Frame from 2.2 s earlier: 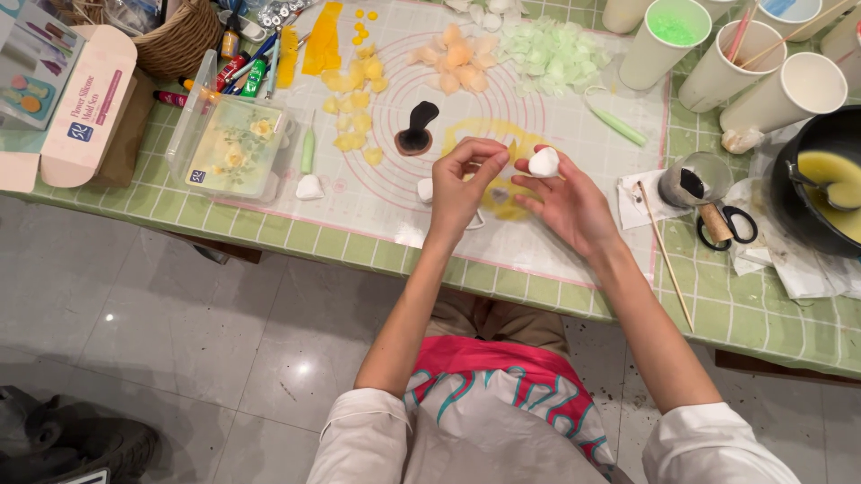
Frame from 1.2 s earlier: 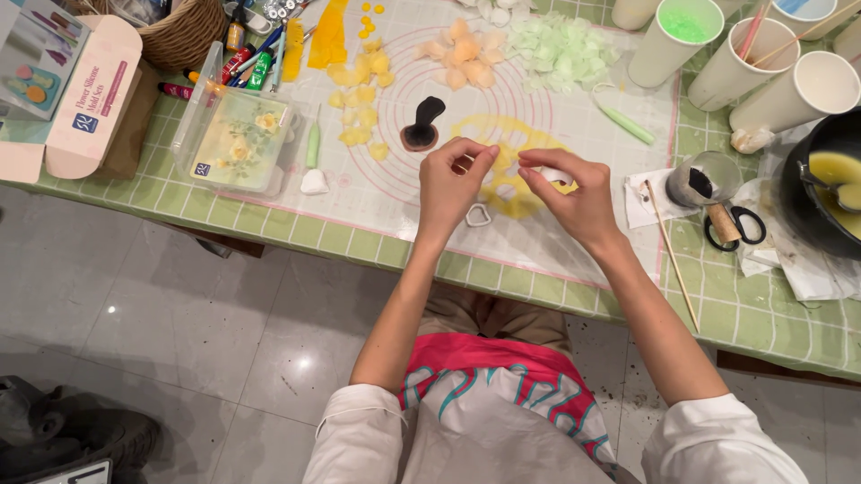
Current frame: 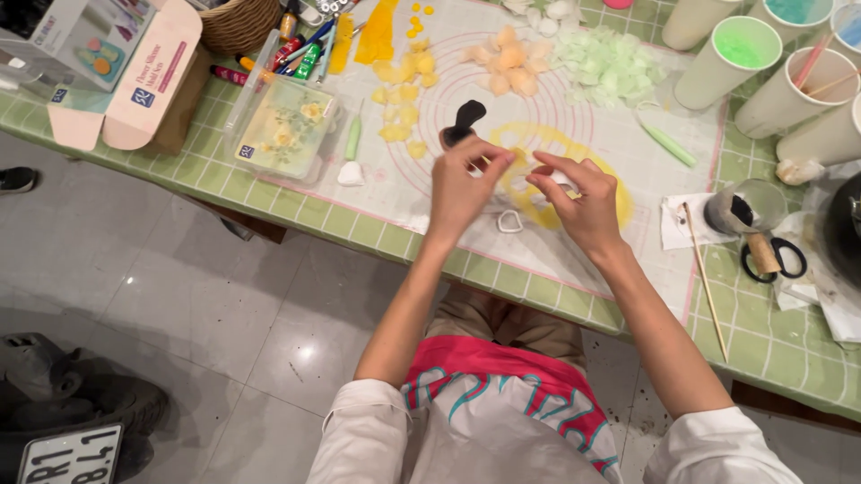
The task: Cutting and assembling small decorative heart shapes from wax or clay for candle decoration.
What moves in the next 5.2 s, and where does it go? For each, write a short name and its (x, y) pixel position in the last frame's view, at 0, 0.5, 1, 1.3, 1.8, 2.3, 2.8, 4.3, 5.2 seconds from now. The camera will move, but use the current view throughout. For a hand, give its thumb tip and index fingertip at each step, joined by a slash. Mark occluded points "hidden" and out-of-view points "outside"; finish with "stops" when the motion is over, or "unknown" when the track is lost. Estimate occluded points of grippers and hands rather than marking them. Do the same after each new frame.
white silicone petal mold half (concave): (562, 179) (600, 175) (605, 173) (626, 169) (661, 189) hidden hidden hidden hidden
white heart-shaped outline cutter: (510, 222) (510, 222) (510, 222) (510, 222) (509, 208) (575, 162) stops
thin yellow wax heart petal: (519, 157) (426, 115) (359, 84) stops
left hand: (511, 156)/(505, 154) (348, 74)/(345, 68) (339, 64)/(344, 56) (457, 182)/(459, 168) (515, 225)/(515, 197) (573, 174)/(580, 152) (578, 177)/(584, 156) (579, 177)/(580, 153) (574, 171)/(580, 151)
right hand: (533, 179)/(537, 155) (577, 158)/(572, 153) (587, 155)/(579, 152) (608, 153)/(608, 137) (640, 168)/(634, 162) (602, 175)/(597, 154) (599, 178)/(591, 170) (622, 170)/(613, 147) (609, 175)/(600, 159)

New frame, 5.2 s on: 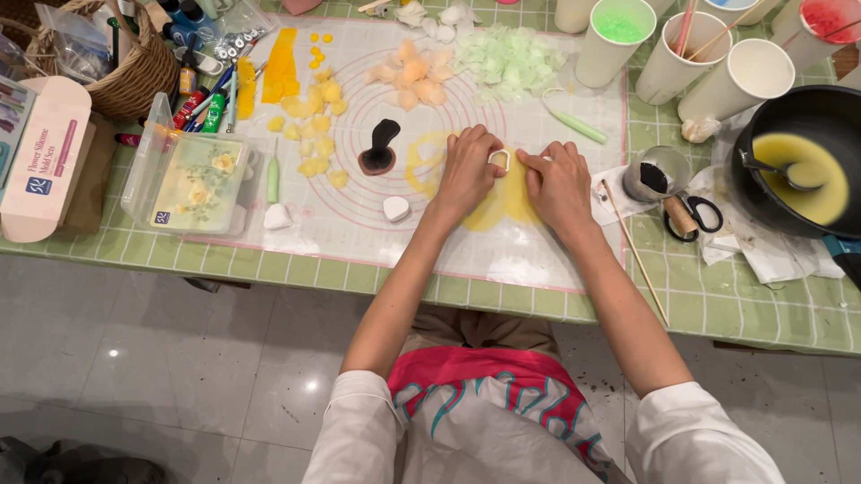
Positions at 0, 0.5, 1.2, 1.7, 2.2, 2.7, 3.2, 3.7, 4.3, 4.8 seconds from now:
white silicone petal mold half (concave): hidden hidden hidden hidden hidden hidden hidden hidden (539, 179) (521, 185)
white heart-shaped outline cutter: (498, 161) (499, 165) (501, 165) (501, 168) (496, 170) (490, 154) (502, 163) (504, 169) (488, 175) (475, 181)
thin yellow wax heart petal: hidden hidden hidden hidden hidden (491, 155) (503, 164) (505, 170) (497, 173) (484, 179)
left hand: (499, 172)/(499, 152) (497, 169)/(502, 150) (497, 172)/(504, 162) (495, 172)/(499, 170) (492, 179)/(496, 172) (493, 164)/(498, 146) (506, 160)/(514, 152) (510, 168)/(514, 160) (497, 163)/(487, 163) (473, 172)/(473, 170)
right hand: (531, 170)/(520, 156) (531, 171)/(521, 157) (532, 170)/(521, 155) (529, 172)/(519, 157) (529, 174)/(518, 160) (529, 174)/(517, 159) (511, 170)/(508, 148) (515, 173)/(515, 155) (509, 171)/(502, 164) (493, 180)/(488, 164)

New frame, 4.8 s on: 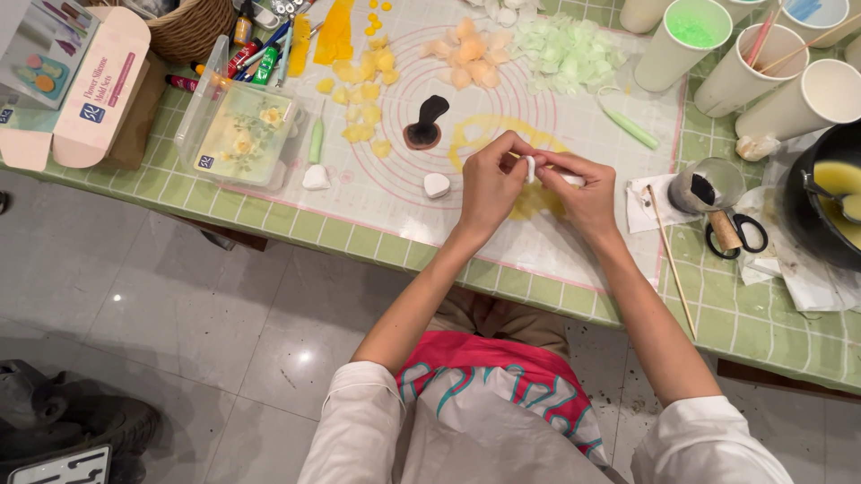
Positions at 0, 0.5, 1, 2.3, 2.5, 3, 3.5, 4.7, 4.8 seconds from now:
white silicone petal mold half (concave): (572, 179) (566, 179) (536, 181) (518, 179) (524, 181) (526, 179) (524, 180) (551, 179) (549, 179)
white silicone petal mold half (domed): (436, 184) (436, 184) (436, 184) (436, 184) (436, 184) (436, 184) (483, 167) (548, 171) (546, 170)
white heart-shaped outline cutter: (530, 168) (478, 210) stops
thin yellow wax heart petal: (535, 168) (524, 167) (503, 161) (518, 179) (525, 180) (527, 178) (524, 179) hidden hidden
left hand: (527, 159)/(528, 156) (470, 205)/(488, 193) (496, 154)/(498, 155) (521, 172)/(509, 171) (518, 174)/(505, 171) (440, 167)/(445, 149) (492, 187)/(488, 150) (550, 184)/(550, 158) (547, 182)/(546, 157)
right hand: (543, 170)/(541, 153) (536, 169)/(533, 160) (550, 155)/(522, 150) (526, 182)/(514, 156) (528, 182)/(517, 155) (536, 181)/(523, 157) (541, 178)/(524, 156) (551, 183)/(568, 158) (549, 182)/(567, 158)

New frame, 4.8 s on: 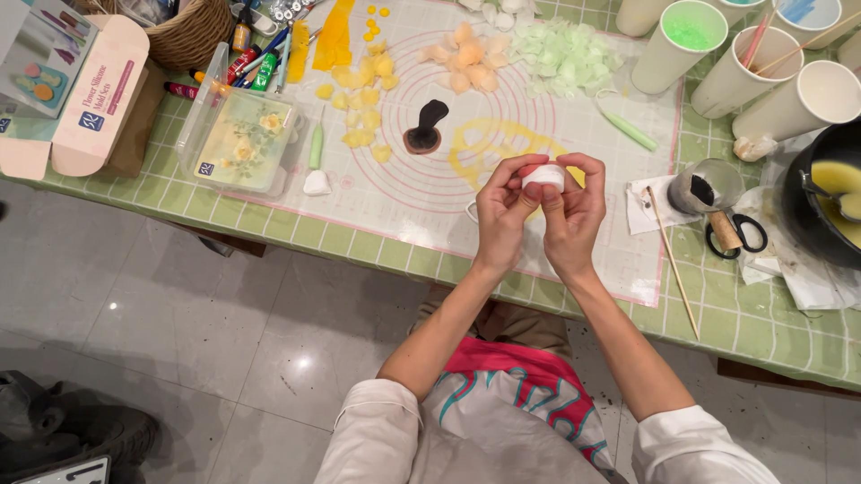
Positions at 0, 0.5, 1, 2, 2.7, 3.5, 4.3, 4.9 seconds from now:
white silicone petal mold half (concave): (545, 180) (544, 178) (536, 176) (519, 180) (523, 184) hidden hidden (595, 185)
white silicone petal mold half (domed): (542, 172) (541, 173) (528, 174) (434, 182) stops
thin yellow wax heart petal: hidden hidden hidden (517, 177) (512, 173) (511, 173) (513, 167) (403, 106)
left hand: (543, 184)/(542, 159) (532, 184)/(533, 161) (538, 189)/(530, 154) (440, 181)/(427, 172) (506, 171)/(505, 164) (506, 169)/(499, 178) (506, 167)/(499, 170) (398, 105)/(387, 103)
right hand: (545, 184)/(562, 159) (538, 182)/(553, 161) (541, 172)/(542, 155) (535, 177)/(512, 164) (537, 181)/(516, 164) (513, 191)/(515, 182) (519, 179)/(524, 176) (572, 171)/(572, 162)

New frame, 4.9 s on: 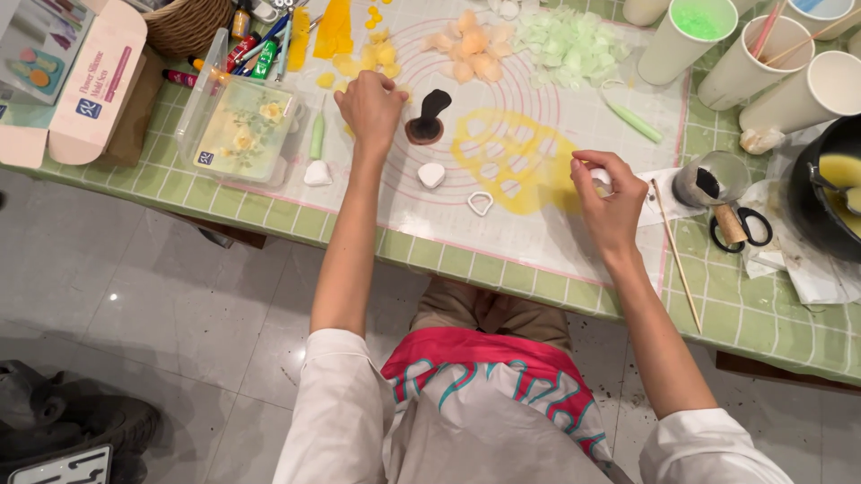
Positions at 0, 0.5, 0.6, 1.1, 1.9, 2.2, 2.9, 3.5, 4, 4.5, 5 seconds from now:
white silicone petal mold half (concave): (600, 177) (635, 166) (635, 168) (603, 173) hidden hidden hidden hidden hidden hidden hidden
white heart-shaped outline cutter: (479, 203) (479, 203) (484, 205) (540, 167) (550, 167) (553, 165) (563, 163) (558, 168) (559, 170) (553, 173) (552, 175)
left hand: (401, 94)/(390, 91) (476, 212)/(474, 184) (483, 224)/(481, 189) (538, 186)/(539, 162) (547, 183)/(547, 163) (551, 185)/(549, 163) (561, 177)/(557, 160) (558, 182)/(564, 155) (552, 185)/(556, 163) (539, 185)/(552, 168) (539, 179)/(540, 176)
right hand: (577, 164)/(578, 154) (611, 152)/(612, 146) (612, 154)/(612, 149) (582, 173)/(580, 156) (570, 180)/(562, 176) (570, 177)/(565, 175) (571, 181)/(570, 185) (582, 184)/(568, 167) (580, 186)/(575, 171) stops

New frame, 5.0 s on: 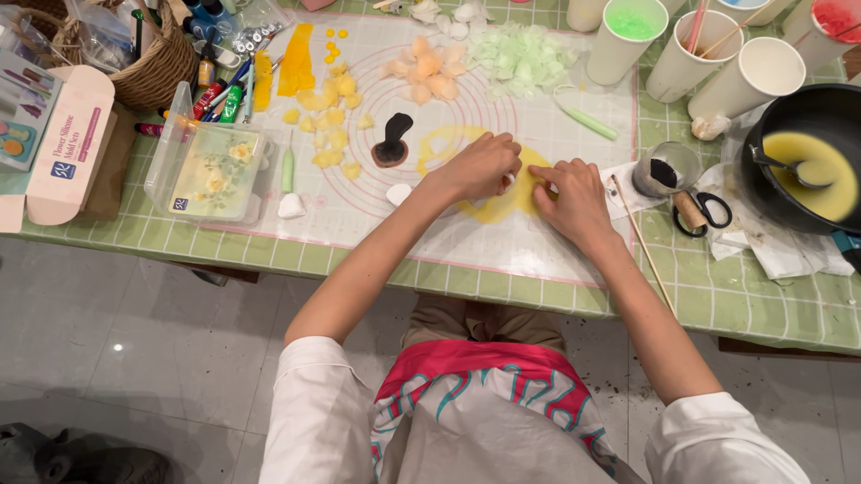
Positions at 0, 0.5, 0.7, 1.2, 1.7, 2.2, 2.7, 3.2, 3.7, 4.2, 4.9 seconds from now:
white silicone petal mold half (concave): hidden hidden hidden hidden (532, 174) (523, 190) (522, 188) (530, 183) (497, 187) (487, 169) (490, 167)
white heart-shaped outline cutter: (509, 179) (509, 179) (509, 179) (508, 176) (490, 166) (484, 180) (477, 183) (437, 205) (466, 200) (461, 207) (461, 207)
thin yellow wax heart petal: hidden hidden hidden hidden (490, 167) (485, 182) (485, 179) (492, 170) (455, 170) (476, 166) (487, 169)
left hand: (498, 184)/(499, 182) (498, 183)/(499, 185) (500, 182)/(501, 185) (496, 186)/(503, 185) (502, 165)/(513, 158) (486, 178)/(496, 166) (480, 175)/(478, 169) (432, 193)/(439, 181) (441, 164)/(449, 156) (467, 159)/(470, 154) (483, 168)/(488, 141)
right hand: (540, 189)/(532, 172) (540, 187)/(532, 171) (540, 188)/(532, 172) (541, 188)/(534, 173) (503, 180)/(502, 145) (490, 187)/(490, 167) (491, 185)/(489, 177) (502, 175)/(496, 175) (469, 180)/(465, 179) (500, 156)/(476, 153) (506, 158)/(484, 149)

